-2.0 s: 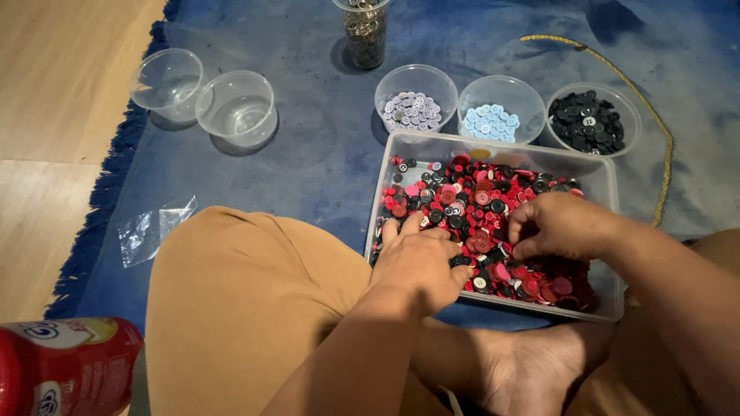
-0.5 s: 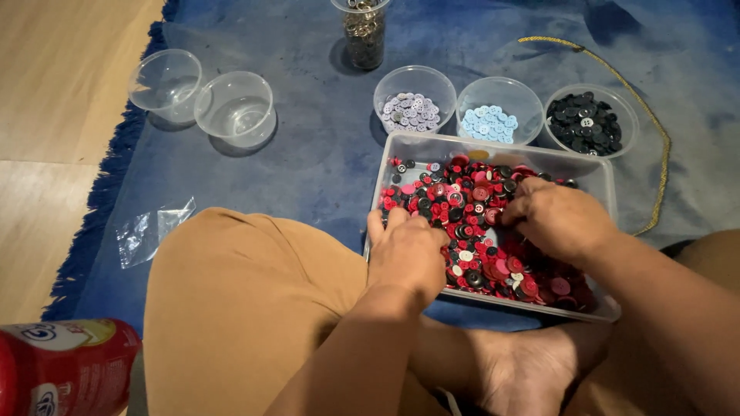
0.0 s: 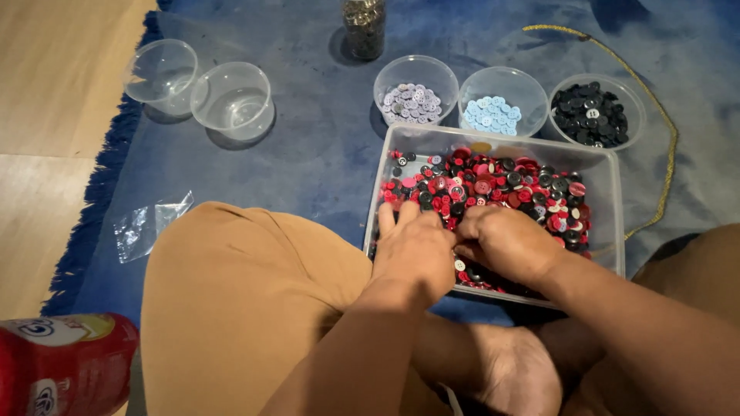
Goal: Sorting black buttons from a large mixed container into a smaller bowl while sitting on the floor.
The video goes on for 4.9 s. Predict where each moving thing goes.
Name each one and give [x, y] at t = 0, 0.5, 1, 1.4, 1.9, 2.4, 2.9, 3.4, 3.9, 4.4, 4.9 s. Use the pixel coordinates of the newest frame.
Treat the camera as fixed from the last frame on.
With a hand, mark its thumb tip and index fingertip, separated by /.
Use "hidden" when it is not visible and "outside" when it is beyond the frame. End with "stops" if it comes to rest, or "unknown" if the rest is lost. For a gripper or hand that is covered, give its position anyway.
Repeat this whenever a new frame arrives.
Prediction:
left hand: [444, 252]/[444, 251] [430, 241]/[436, 238] [438, 242]/[446, 247] [441, 243]/[435, 245] [454, 227]/[457, 243] [443, 227]/[445, 237] [432, 232]/[436, 233] [424, 233]/[423, 240] [427, 230]/[447, 233] [442, 233]/[447, 191] [459, 245]/[461, 225]
right hand: [461, 252]/[460, 248] [461, 246]/[467, 240] [487, 238]/[490, 234] [496, 249]/[485, 248] [472, 238]/[472, 239] [582, 136]/[578, 139] [518, 181]/[511, 174] [470, 235]/[468, 228] [480, 230]/[468, 225] [467, 227]/[460, 225] [538, 186]/[526, 175]

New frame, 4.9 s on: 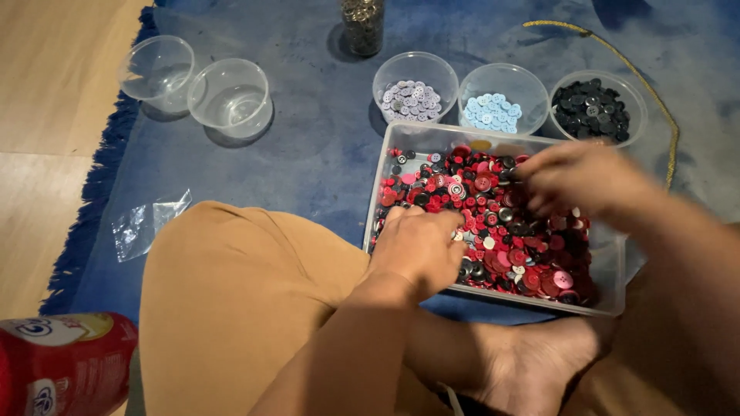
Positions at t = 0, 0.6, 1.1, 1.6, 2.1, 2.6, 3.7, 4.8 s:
left hand: [455, 246]/[457, 225] [450, 249]/[449, 257] [435, 245]/[430, 243] [449, 265]/[448, 267] [430, 267]/[427, 277] [437, 257]/[433, 270] [454, 230]/[456, 238] [461, 228]/[461, 243]
right hand: [534, 185]/[523, 174] [526, 197]/[514, 189] [517, 231]/[506, 221] [481, 272]/[483, 264] [505, 229]/[497, 232] [512, 249]/[502, 251] [497, 247]/[495, 244] [491, 235]/[476, 237]

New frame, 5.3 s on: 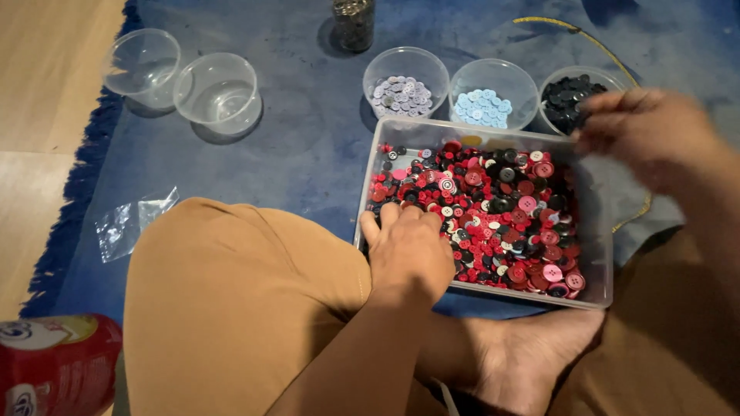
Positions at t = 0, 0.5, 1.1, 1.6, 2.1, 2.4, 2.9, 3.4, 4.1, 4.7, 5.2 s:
black button: hidden hidden hidden hidden hidden hidden [517, 242] [622, 103] hidden hidden hidden
left hand: [440, 241]/[435, 234] [458, 268]/[446, 285] [433, 249]/[445, 246] [460, 265]/[437, 274] [441, 244]/[441, 247] [446, 245]/[444, 251] [442, 244]/[441, 255] [443, 243]/[440, 253] [443, 269]/[452, 267] [461, 250]/[461, 261] [451, 228]/[445, 241]
right hand: [594, 120]/[589, 112] [558, 163]/[549, 152] [493, 245]/[492, 238] [519, 280]/[501, 278] [524, 237]/[514, 240] [498, 281]/[493, 270] [527, 247]/[526, 250] [633, 98]/[638, 104] [510, 265]/[504, 258] [510, 269]/[505, 262] [492, 279]/[488, 268]

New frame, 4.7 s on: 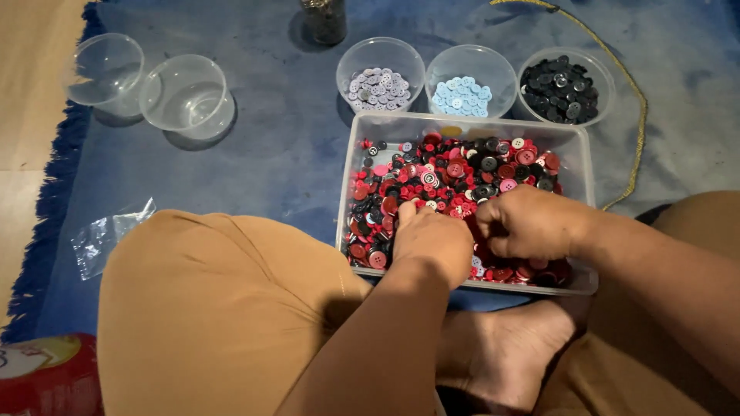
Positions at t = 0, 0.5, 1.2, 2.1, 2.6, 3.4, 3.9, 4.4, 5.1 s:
left hand: [448, 244]/[450, 255] [437, 223]/[432, 235] [435, 229]/[446, 240] [438, 232]/[451, 239] [441, 233]/[443, 193] [443, 243]/[447, 218] [446, 244]/[451, 221] [449, 241]/[452, 247] [440, 234]/[443, 245]
right hand: [499, 261]/[494, 254] [481, 272]/[478, 261] [492, 218]/[495, 226] [495, 257]/[491, 250] [467, 235]/[468, 231] [562, 173]/[551, 170] [495, 264]/[490, 262] [470, 230]/[468, 240] [502, 206]/[488, 201]

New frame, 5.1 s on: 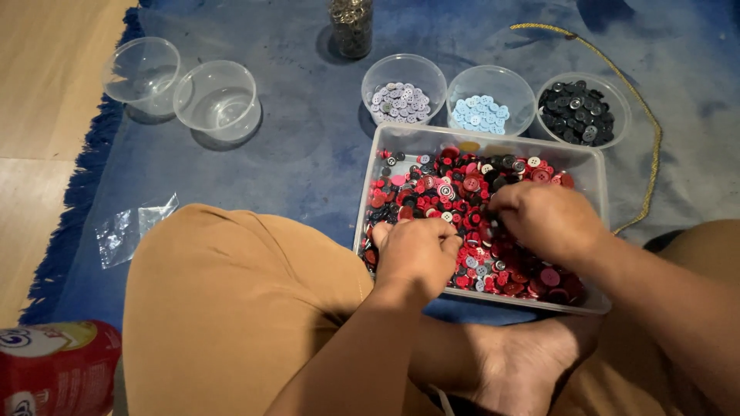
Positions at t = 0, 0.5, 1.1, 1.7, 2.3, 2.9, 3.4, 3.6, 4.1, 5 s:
left hand: [450, 241]/[452, 251] [456, 234]/[458, 231] [456, 237]/[453, 229] [458, 242]/[454, 230] [459, 244]/[454, 232] [458, 239]/[459, 239] [458, 241]/[457, 237] [456, 241]/[457, 235] [456, 243]/[455, 233] [459, 245]/[458, 242]
right hand: [511, 216]/[497, 210] [512, 211]/[507, 216] [553, 188]/[547, 177] [550, 200]/[544, 197] [534, 236]/[528, 230] [552, 212]/[546, 218] [578, 143]/[575, 136] [509, 232]/[509, 223] [578, 145]/[576, 141] [534, 213]/[522, 209]

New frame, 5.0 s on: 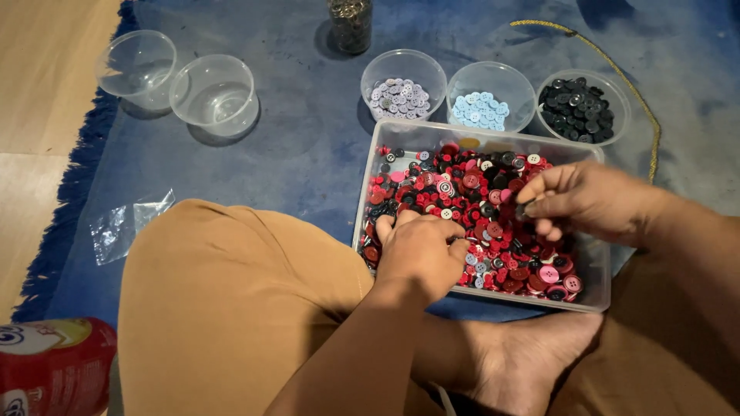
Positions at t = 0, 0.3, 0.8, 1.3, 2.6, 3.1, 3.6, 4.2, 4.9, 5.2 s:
black button: [521, 211] [475, 240] hidden hidden hidden hidden hidden hidden hidden hidden
left hand: [460, 244]/[459, 240] [464, 241]/[466, 251] [457, 244]/[456, 249] [455, 243]/[459, 241] [452, 249]/[448, 253] [453, 252]/[448, 258] stops
right hand: [535, 211]/[523, 207] [480, 243]/[473, 236] [626, 110]/[622, 100] [509, 219]/[486, 208] [498, 269]/[492, 261] [524, 228]/[515, 226] [533, 260]/[534, 259] [524, 262]/[521, 256] [597, 132]/[605, 126] [579, 144]/[570, 130]

